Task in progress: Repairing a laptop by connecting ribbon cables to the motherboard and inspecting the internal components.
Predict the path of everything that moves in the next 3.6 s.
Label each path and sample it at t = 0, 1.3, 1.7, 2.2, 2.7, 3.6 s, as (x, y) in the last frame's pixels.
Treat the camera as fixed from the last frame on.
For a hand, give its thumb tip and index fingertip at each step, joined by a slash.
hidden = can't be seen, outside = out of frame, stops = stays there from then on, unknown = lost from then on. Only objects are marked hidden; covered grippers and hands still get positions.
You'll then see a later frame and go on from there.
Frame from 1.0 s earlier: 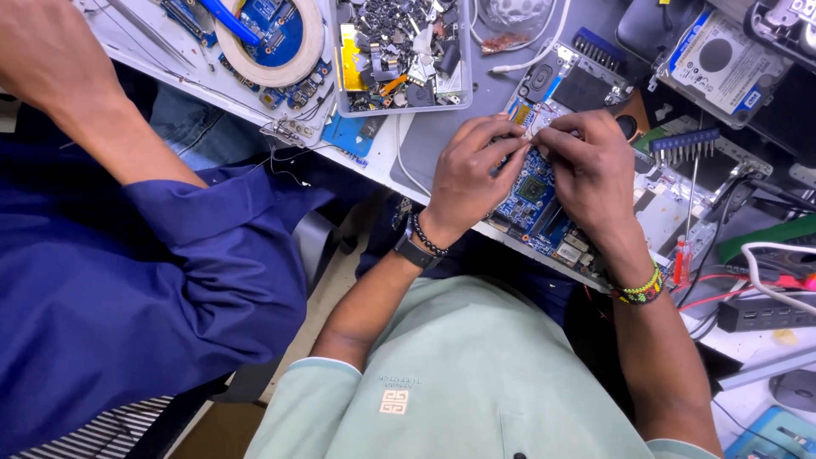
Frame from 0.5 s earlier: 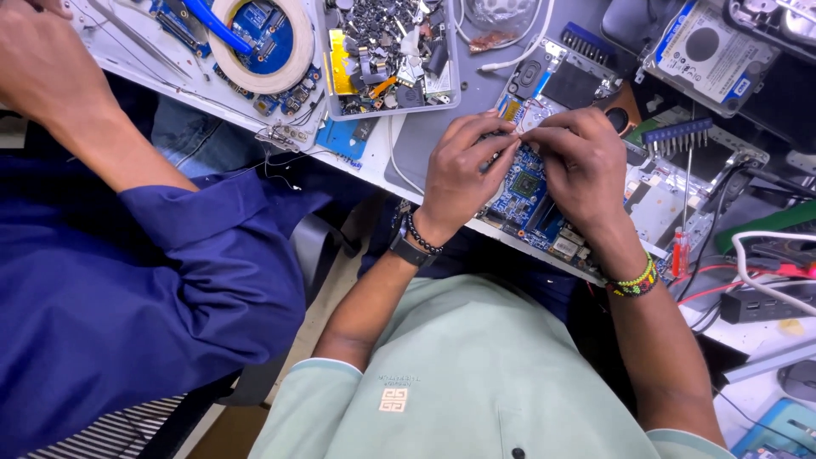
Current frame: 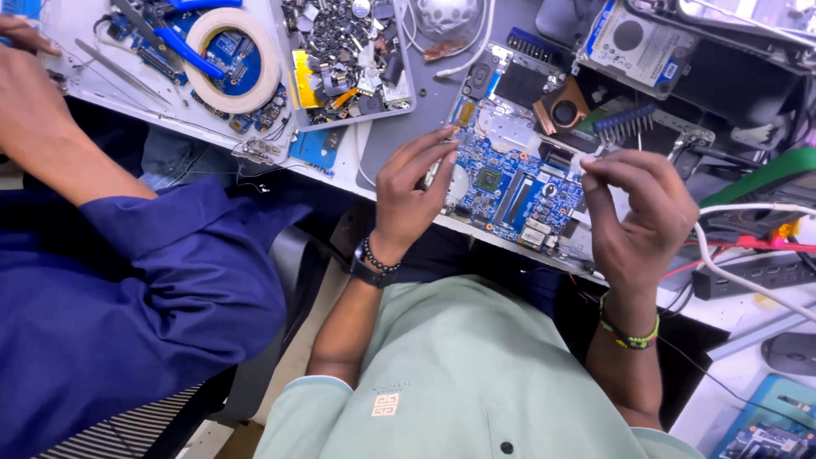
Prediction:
left hand: (453, 155)/(458, 144) (452, 157)/(464, 146) (439, 162)/(460, 148) (441, 157)/(450, 139) (446, 151)/(448, 127) (505, 210)/(508, 198)
right hand: (585, 165)/(585, 168) (549, 242)/(575, 214) (546, 242)/(568, 213) (545, 240)/(568, 219) (570, 210)/(583, 188) (617, 238)/(618, 231)

